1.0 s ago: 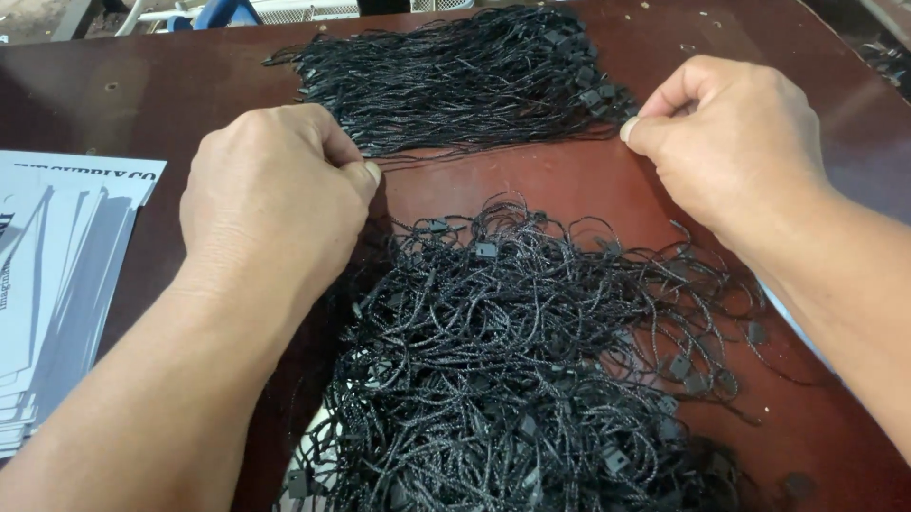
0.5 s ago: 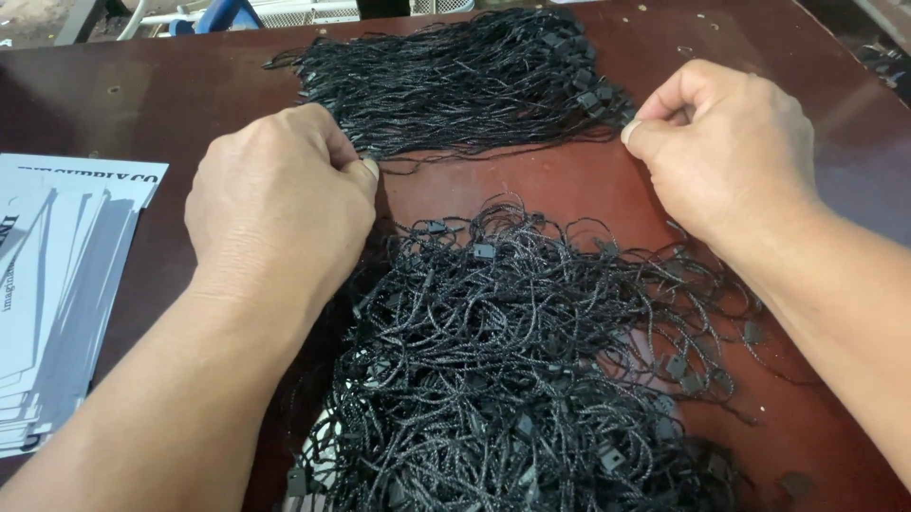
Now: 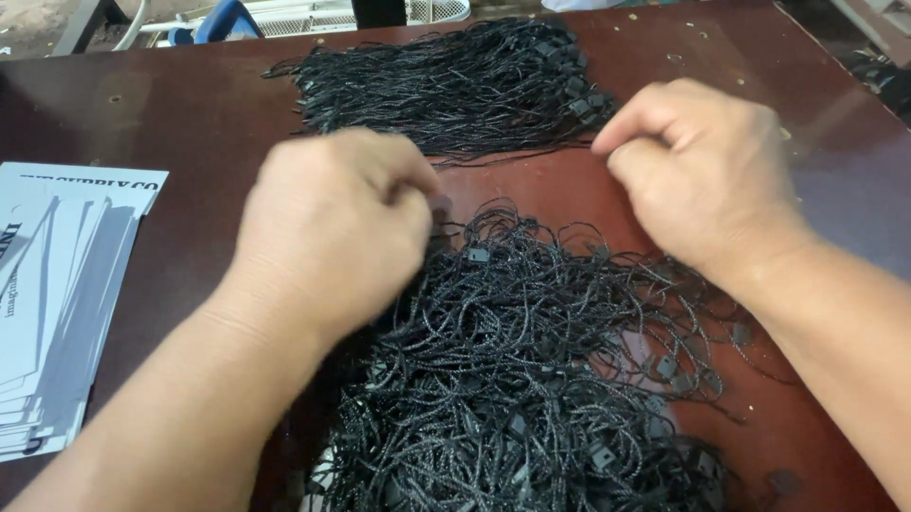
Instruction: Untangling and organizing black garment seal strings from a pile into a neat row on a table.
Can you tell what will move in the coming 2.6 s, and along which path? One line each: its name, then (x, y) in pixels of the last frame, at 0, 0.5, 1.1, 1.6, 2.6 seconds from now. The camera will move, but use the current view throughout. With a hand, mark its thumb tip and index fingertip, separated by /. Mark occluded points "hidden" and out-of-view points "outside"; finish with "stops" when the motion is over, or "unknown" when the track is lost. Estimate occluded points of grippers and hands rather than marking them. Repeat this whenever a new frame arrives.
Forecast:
left hand: (403, 194)/(443, 206) (369, 191)/(401, 176) (474, 241)/(468, 245) (456, 248)/(450, 253) (494, 220)/(481, 195)
right hand: (633, 154)/(598, 149) (636, 149)/(594, 144) (583, 231)/(572, 215) (587, 221)/(594, 233) (584, 241)/(569, 216)

